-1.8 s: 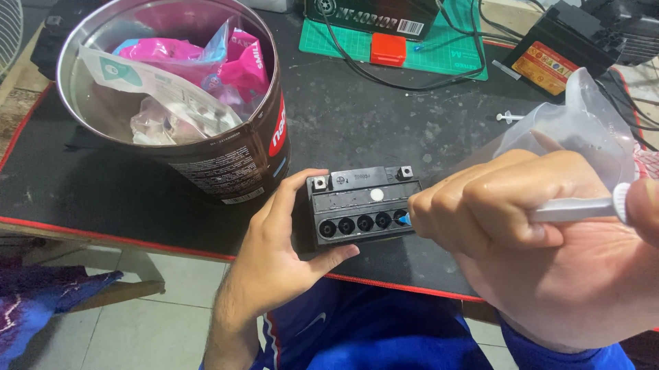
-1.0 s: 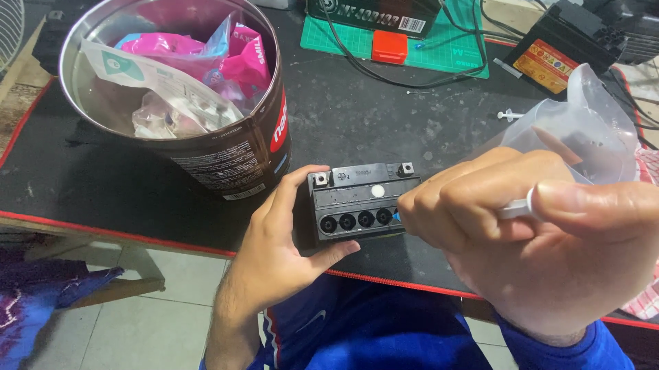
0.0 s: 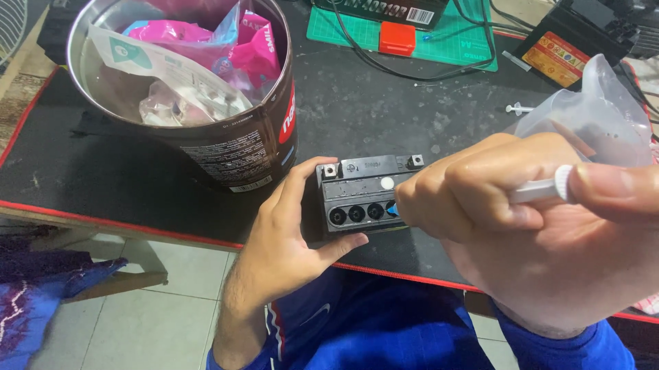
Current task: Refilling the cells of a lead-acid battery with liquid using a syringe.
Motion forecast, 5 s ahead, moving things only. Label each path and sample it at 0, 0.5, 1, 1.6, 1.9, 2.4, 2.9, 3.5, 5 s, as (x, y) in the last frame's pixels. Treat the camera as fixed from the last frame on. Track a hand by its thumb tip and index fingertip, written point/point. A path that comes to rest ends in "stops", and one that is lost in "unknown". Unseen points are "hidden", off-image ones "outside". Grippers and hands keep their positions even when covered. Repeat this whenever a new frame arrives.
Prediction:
plastic syringe with white plunger and blue needle hub: (476, 197) (452, 203) (471, 202) (423, 204) (409, 209) (418, 214) (376, 217) (350, 213) (411, 213)
right hand: (545, 153)/(555, 186) (520, 199)/(527, 209) (562, 195)/(544, 225) (483, 208)/(496, 223) (468, 201)/(486, 216) (493, 210)/(486, 242) (425, 213)/(430, 239) (400, 221)/(386, 210) (479, 208)/(472, 210)

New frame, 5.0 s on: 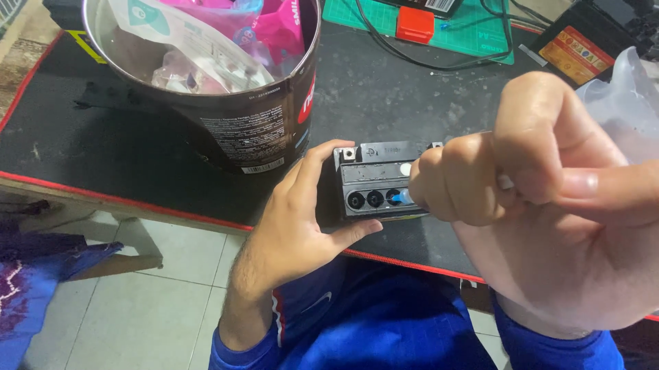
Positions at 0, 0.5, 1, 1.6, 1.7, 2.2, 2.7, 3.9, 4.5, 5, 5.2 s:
plastic syringe with white plunger and blue needle hub: (468, 188) (457, 186) (506, 181) (481, 185) (498, 181) (529, 183) outside outside outside outside outside
left hand: (377, 227)/(351, 148) (379, 228)/(351, 147) (377, 227)/(352, 148) (380, 227)/(352, 147) (379, 226)/(352, 147) (379, 226)/(354, 147) (385, 223)/(356, 147) outside outside outside outside
right hand: (554, 181)/(537, 186) (518, 189)/(512, 183) (602, 172)/(583, 176) (543, 191)/(552, 168) (569, 183)/(566, 171) (610, 183)/(605, 180) outside outside outside outside outside

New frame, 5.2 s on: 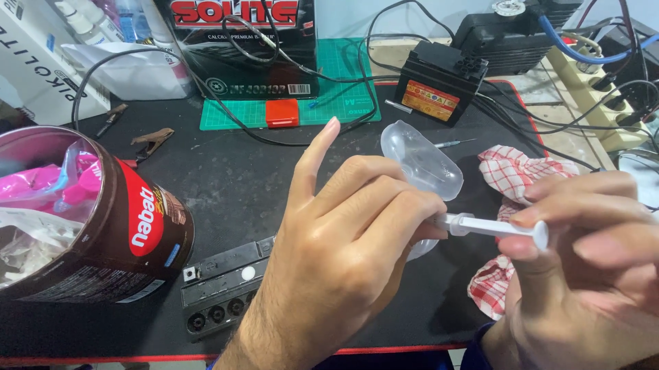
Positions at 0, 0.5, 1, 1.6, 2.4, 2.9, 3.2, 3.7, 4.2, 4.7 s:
plastic syringe with white plunger and blue needle hub: (453, 222) (446, 217) (430, 211) (451, 217) (442, 213) (467, 214) (466, 213) (470, 211) (475, 219) (476, 224)
left hand: (435, 201)/(429, 226) (457, 215)/(455, 207) (441, 214)/(443, 207) (439, 216)/(452, 214) (457, 204)/(447, 209) (454, 200)/(439, 219) (445, 196)/(439, 217) (385, 210)/(432, 174) (425, 208)/(431, 208) (423, 210)/(433, 213)
right hand: (475, 231)/(543, 210) (468, 213)/(504, 206) (446, 192)/(472, 196) (514, 215)/(527, 211) (468, 203)/(469, 200) (555, 204)/(538, 211) (556, 216)/(540, 207) (565, 212)/(554, 209) (576, 224)/(556, 215) (571, 228)/(558, 224)

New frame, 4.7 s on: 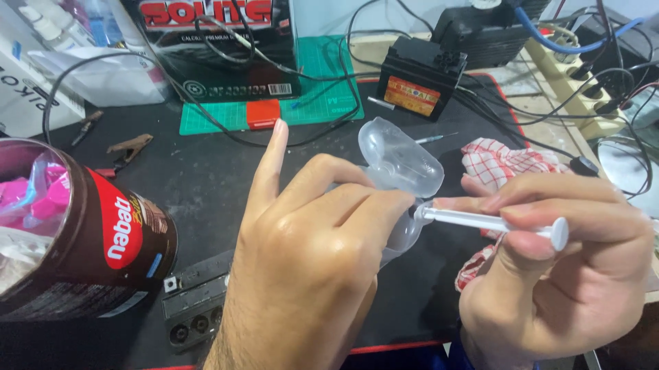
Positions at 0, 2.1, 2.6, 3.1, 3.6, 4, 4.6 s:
plastic syringe with white plunger and blue needle hub: (443, 215) hidden hidden outside outside outside outside
left hand: (391, 203)/(400, 206) outside/(111, 281) (221, 346)/(166, 271) stops

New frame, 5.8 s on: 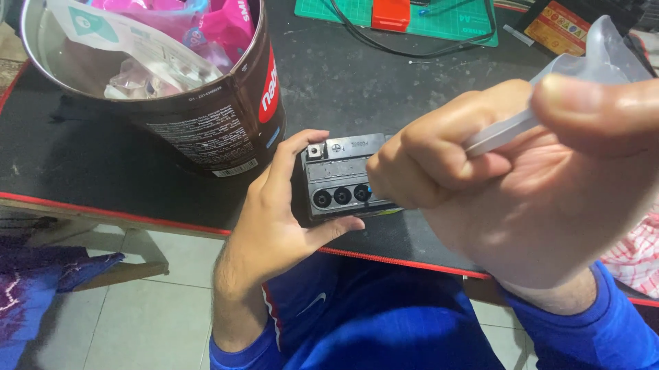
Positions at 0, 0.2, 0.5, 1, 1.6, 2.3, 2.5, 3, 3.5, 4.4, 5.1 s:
plastic syringe with white plunger and blue needle hub: (463, 150) (450, 151) (578, 119) (596, 117) (537, 131) (562, 133) (572, 144) (446, 173) (411, 182) (599, 152) (535, 161)

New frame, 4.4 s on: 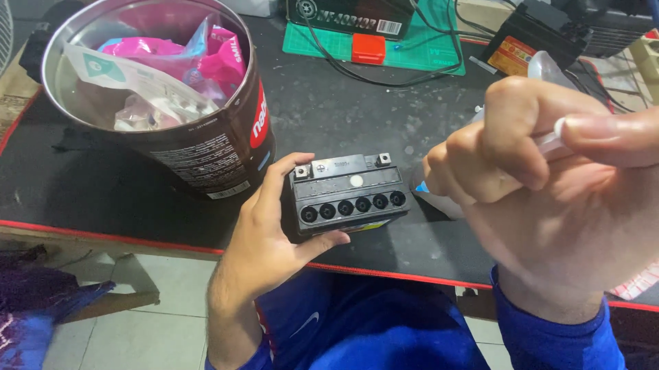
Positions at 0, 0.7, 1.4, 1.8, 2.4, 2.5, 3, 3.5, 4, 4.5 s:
plastic syringe with white plunger and blue needle hub: (494, 158) (458, 168) (458, 169) (397, 185) (337, 189) (331, 189) (308, 199) (318, 195) (613, 149) outside
left hand: (347, 238)/(311, 158) (348, 238)/(311, 157) (346, 239)/(310, 159) (345, 240)/(309, 161) (344, 241)/(309, 159) (344, 242)/(308, 160) (346, 239)/(308, 158) (349, 238)/(312, 158) (355, 250)/(309, 147) (558, 187)/(530, 144)
right hand: (574, 125)/(535, 175) (516, 136)/(493, 155) (502, 142)/(493, 150) (433, 162)/(415, 165) (385, 169)/(368, 177) (376, 167)/(362, 179) (340, 174)/(336, 177) (345, 180)/(345, 182) outside outside

